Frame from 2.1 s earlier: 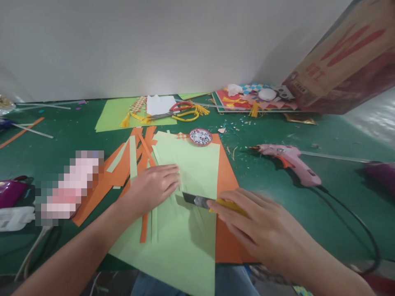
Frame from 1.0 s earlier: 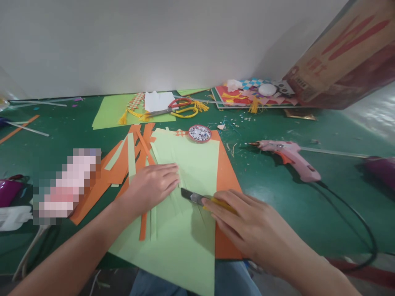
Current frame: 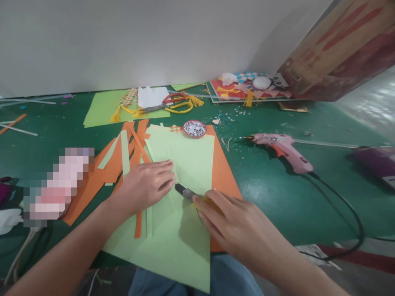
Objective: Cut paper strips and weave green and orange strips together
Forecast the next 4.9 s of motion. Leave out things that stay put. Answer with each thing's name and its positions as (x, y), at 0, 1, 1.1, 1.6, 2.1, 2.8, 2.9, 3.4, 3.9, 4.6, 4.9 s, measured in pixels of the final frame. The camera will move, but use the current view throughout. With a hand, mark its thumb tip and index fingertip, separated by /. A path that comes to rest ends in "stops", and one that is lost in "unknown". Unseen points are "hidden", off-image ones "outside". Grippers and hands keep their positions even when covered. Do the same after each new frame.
yellow utility knife: (209, 204) (214, 200) (213, 199) (208, 194) (205, 190) (202, 183) (202, 182) (202, 182) (199, 174) (196, 167) (200, 163)
light green paper strip: (171, 192) (175, 175) (175, 175) (176, 178) (175, 177) (174, 177) (173, 176) (173, 174) stops
left hand: (175, 178)/(174, 181) (177, 180)/(174, 175) (177, 180)/(175, 174) (173, 178)/(174, 178) (173, 177)/(174, 178) (172, 178)/(174, 178) (173, 178)/(175, 178) (179, 180)/(171, 164) stops
right hand: (207, 213)/(193, 199) (215, 208)/(201, 200) (212, 207)/(199, 198) (207, 199)/(193, 190) (203, 194)/(192, 185) (198, 187)/(190, 179) (198, 187)/(190, 179) (198, 187)/(189, 179) (195, 180)/(186, 172) (192, 173)/(185, 167) (199, 166)/(192, 160)

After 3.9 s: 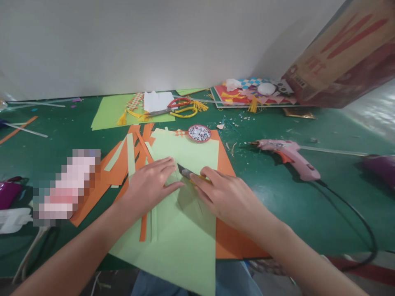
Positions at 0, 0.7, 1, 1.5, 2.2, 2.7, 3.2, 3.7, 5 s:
yellow utility knife: (204, 178) (200, 171) (205, 166) (205, 163) (214, 176) stops
light green paper strip: (178, 176) (177, 175) (178, 176) (173, 171) (180, 182) (198, 222) (198, 140) (198, 93) (190, 100)
left hand: (183, 183)/(176, 167) (179, 182)/(176, 167) (182, 183)/(175, 167) (166, 164)/(170, 156) (167, 165)/(173, 154) (162, 158)/(169, 146) (155, 153)/(158, 142) (140, 148)/(147, 141) (125, 143)/(134, 138)
right hand: (201, 185)/(192, 176) (198, 177)/(190, 170) (204, 170)/(198, 164) (176, 188)/(173, 168) (191, 221)/(184, 195) (223, 278)/(202, 252) unknown

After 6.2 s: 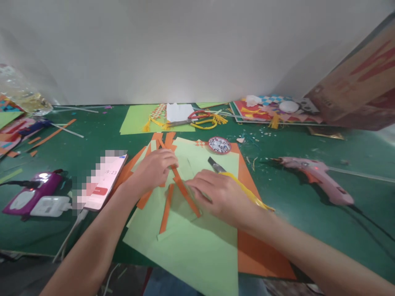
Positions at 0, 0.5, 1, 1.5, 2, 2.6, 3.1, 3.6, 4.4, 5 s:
yellow utility knife: (238, 184) (238, 184) (238, 184) (238, 184) (238, 184) (233, 179) (255, 214) (252, 214) (255, 219) (254, 222)
orange paper strip: (175, 171) (173, 172) (178, 163) (222, 130) (197, 167) stops
light green paper strip: (176, 224) (177, 227) (177, 227) (177, 227) (177, 227) (163, 223) stops
orange paper strip: (167, 208) (168, 209) (168, 209) (168, 209) (168, 209) (158, 218) stops
orange paper strip: (188, 197) (189, 201) (189, 201) (189, 201) (185, 205) (177, 212) stops
left hand: (163, 165)/(177, 168) (169, 161)/(172, 167) (170, 155)/(176, 161) (195, 177)/(204, 175) (196, 181)/(187, 185) (204, 190)/(201, 188) (207, 192)/(203, 192) stops
right hand: (194, 188)/(188, 191) (194, 183)/(192, 188) (191, 172)/(191, 185) (205, 158)/(209, 172) (200, 178)/(216, 194) (229, 179)/(229, 178) (278, 226)/(238, 211) (279, 231)/(235, 211) (282, 236)/(238, 215) (277, 238)/(238, 217)

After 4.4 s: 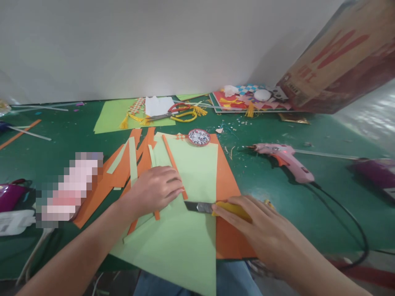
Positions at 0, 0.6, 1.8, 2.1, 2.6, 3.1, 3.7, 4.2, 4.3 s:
yellow utility knife: (230, 210) (229, 212) (225, 224) (226, 225) (223, 219) (223, 218) (221, 213) stops
left hand: (184, 189)/(181, 189) (184, 190)/(182, 190) (189, 195)/(184, 195) (188, 195)/(184, 196) (187, 194)/(185, 196) (187, 193)/(185, 194) (186, 194)/(185, 195) (185, 189)/(183, 189) (184, 189)/(183, 189)
right hand: (253, 222)/(214, 208) (249, 225)/(214, 209) (236, 238)/(214, 221) (234, 238)/(212, 220) (229, 231)/(209, 214) (232, 234)/(212, 215) (226, 225)/(209, 209) (230, 229)/(211, 213) (230, 227)/(211, 212)

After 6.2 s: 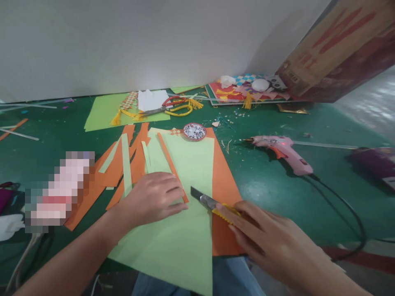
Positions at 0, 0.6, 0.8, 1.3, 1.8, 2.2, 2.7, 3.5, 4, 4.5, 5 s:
yellow utility knife: (228, 211) (230, 219) (231, 220) (220, 208) (221, 211) (221, 210) (221, 211) (215, 202) (211, 196) (207, 189) (215, 208)
orange paper strip: (172, 165) (171, 166) (171, 166) (171, 166) (170, 166) (169, 166) (170, 165) (170, 166) (170, 166) (170, 165) (179, 175)
left hand: (190, 204)/(181, 197) (188, 200)/(182, 196) (185, 196)/(183, 195) (186, 199)/(184, 196) (183, 198)/(181, 197) (184, 198)/(184, 196) (194, 200)/(176, 179) (193, 201)/(176, 181) (193, 201)/(177, 181) (192, 201)/(178, 179) (194, 202)/(180, 178)
right hand: (238, 223)/(216, 210) (242, 231)/(217, 218) (241, 234)/(218, 220) (222, 217)/(205, 204) (227, 221)/(208, 207) (227, 221)/(207, 206) (227, 219)/(207, 206) (219, 212)/(203, 198) (216, 203)/(200, 192) (210, 197)/(197, 186) (219, 219)/(202, 203)

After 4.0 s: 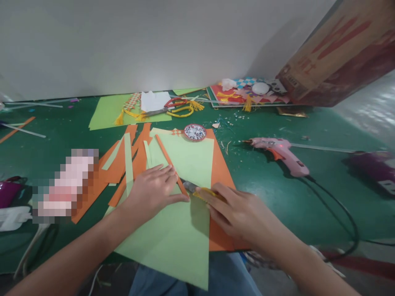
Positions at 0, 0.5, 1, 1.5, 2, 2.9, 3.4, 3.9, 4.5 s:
yellow utility knife: (209, 193) (205, 187) (212, 205) (209, 197) (206, 189) (208, 194) (205, 184) (208, 196) (204, 183)
orange paper strip: (170, 164) (171, 163) (179, 173) (179, 173) (179, 173) (181, 183) (181, 183) (183, 198) (183, 198)
left hand: (191, 197)/(177, 178) (191, 197)/(177, 177) (192, 198)/(180, 176) (192, 199)/(179, 171) (192, 199)/(180, 172) (188, 193)/(177, 164) (188, 194)/(178, 164) (189, 193)/(180, 170) (188, 195)/(178, 161)
right hand: (213, 200)/(198, 190) (208, 195)/(195, 184) (215, 215)/(200, 200) (212, 205)/(198, 192) (209, 194)/(197, 184) (210, 202)/(198, 190) (207, 190)/(195, 180) (211, 205)/(197, 192) (206, 189)/(195, 179)

